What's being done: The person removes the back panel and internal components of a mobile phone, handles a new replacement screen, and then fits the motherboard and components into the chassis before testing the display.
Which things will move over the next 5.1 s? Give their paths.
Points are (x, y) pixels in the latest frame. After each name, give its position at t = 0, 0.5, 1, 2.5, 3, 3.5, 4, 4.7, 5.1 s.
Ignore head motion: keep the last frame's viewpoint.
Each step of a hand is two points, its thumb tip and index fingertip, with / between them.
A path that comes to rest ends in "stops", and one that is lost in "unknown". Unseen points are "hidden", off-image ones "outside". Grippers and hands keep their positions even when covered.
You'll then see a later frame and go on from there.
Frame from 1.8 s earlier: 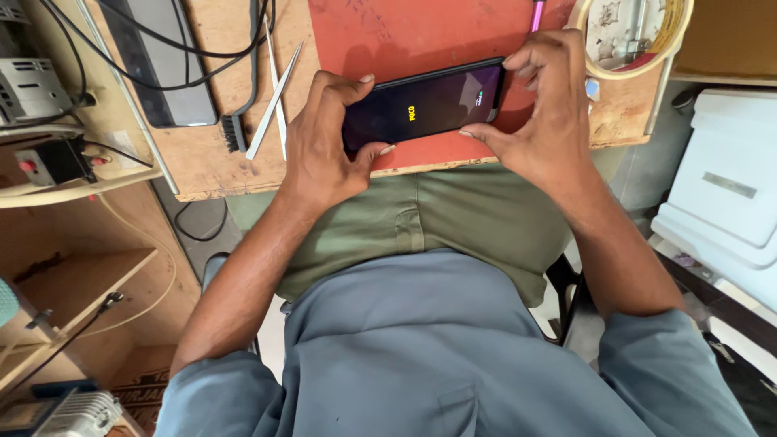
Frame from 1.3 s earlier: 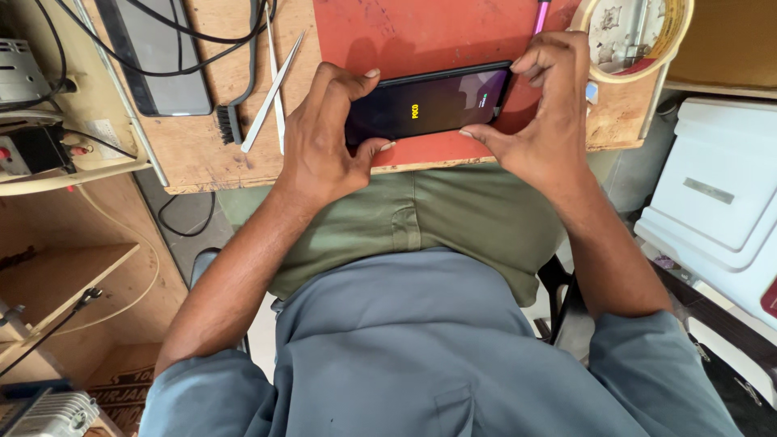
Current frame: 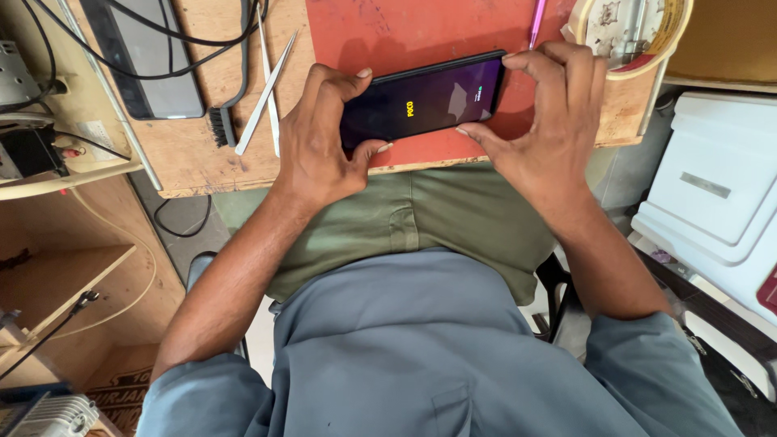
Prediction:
left hand: (387, 146)/(363, 79) (382, 145)/(365, 82) (382, 145)/(364, 84) (384, 146)/(363, 86) (385, 145)/(364, 87) (385, 145)/(364, 87) (386, 146)/(364, 77) (380, 153)/(368, 62) (377, 156)/(344, 53)
right hand: (463, 129)/(518, 64) (466, 128)/(524, 70) (467, 128)/(525, 72) (467, 130)/(526, 72) (469, 131)/(525, 74) (469, 132)/(525, 74) (467, 133)/(529, 62) (470, 131)/(509, 58) (469, 137)/(501, 58)

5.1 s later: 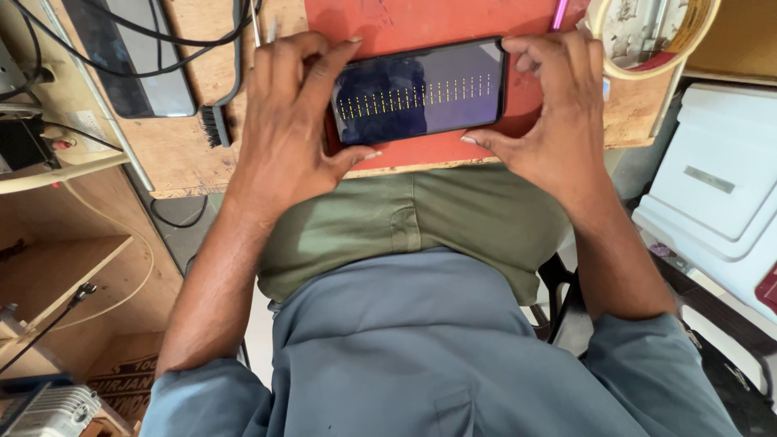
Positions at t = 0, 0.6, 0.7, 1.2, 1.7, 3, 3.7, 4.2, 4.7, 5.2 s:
black POCO smartphone: (419, 92) (412, 97) (411, 97) (405, 99) (408, 100) stops
left hand: (379, 159)/(346, 51) (374, 152)/(346, 65) (374, 149)/(346, 63) (371, 151)/(341, 69) (368, 154)/(341, 66) (370, 152)/(341, 68) (368, 152)/(342, 67) (368, 152)/(342, 69) (425, 137)/(434, 48) (445, 136)/(466, 51)
right hand: (474, 138)/(511, 57) (465, 139)/(509, 55) (462, 137)/(507, 54) (461, 135)/(503, 55) (461, 138)/(502, 49) (459, 137)/(498, 44) (465, 136)/(499, 42) (466, 136)/(503, 47) (452, 138)/(498, 46) (462, 143)/(510, 57)

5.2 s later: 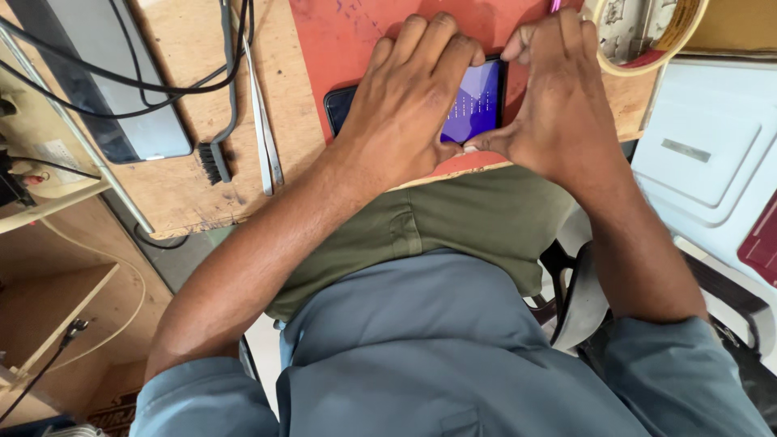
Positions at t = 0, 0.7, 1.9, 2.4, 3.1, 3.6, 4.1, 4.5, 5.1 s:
right hand: (471, 148)/(519, 59) (480, 146)/(520, 73) (497, 180)/(503, 114) (517, 188)/(503, 116) (520, 192)/(504, 116) (524, 193)/(504, 116) (512, 201)/(501, 124) (509, 214)/(500, 133) (519, 211)/(500, 135)

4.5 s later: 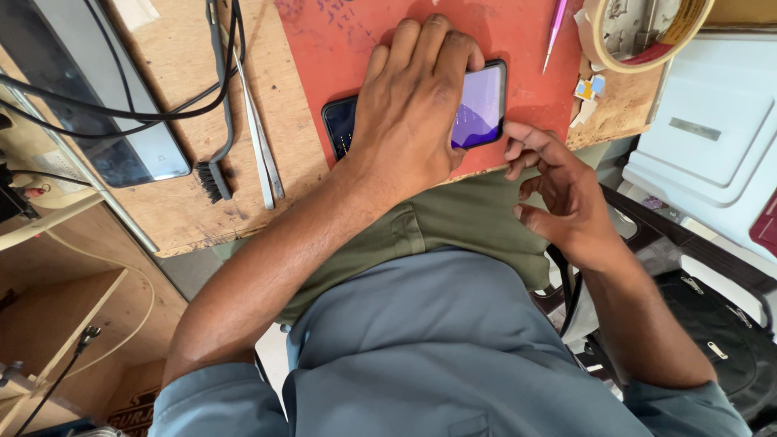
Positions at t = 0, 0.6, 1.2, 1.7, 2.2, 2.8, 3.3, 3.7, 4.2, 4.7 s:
right hand: (519, 217)/(508, 132) (530, 216)/(508, 135) (538, 217)/(510, 134) (539, 218)/(509, 135) (540, 219)/(510, 135) (537, 220)/(510, 136) (536, 219)/(509, 136) stops

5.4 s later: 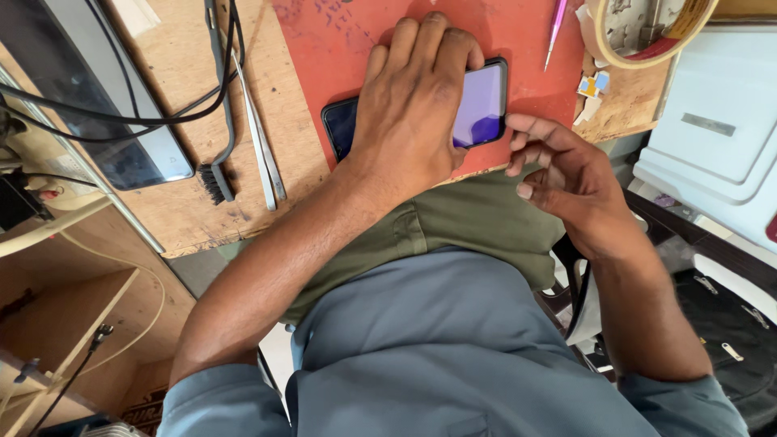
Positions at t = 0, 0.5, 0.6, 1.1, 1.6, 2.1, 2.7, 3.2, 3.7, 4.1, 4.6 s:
left hand: (445, 139)/(472, 60) (425, 187)/(412, 51) (382, 184)/(349, 76) (369, 182)/(354, 104) (380, 186)/(362, 98) stops
right hand: (520, 194)/(510, 125) (529, 189)/(510, 124) (528, 188)/(509, 122) (526, 189)/(513, 121) (534, 190)/(512, 123) (536, 188)/(513, 121) (530, 183)/(513, 125) (532, 182)/(515, 126) (531, 180)/(515, 128) (526, 185)/(511, 129) (527, 188)/(510, 131)

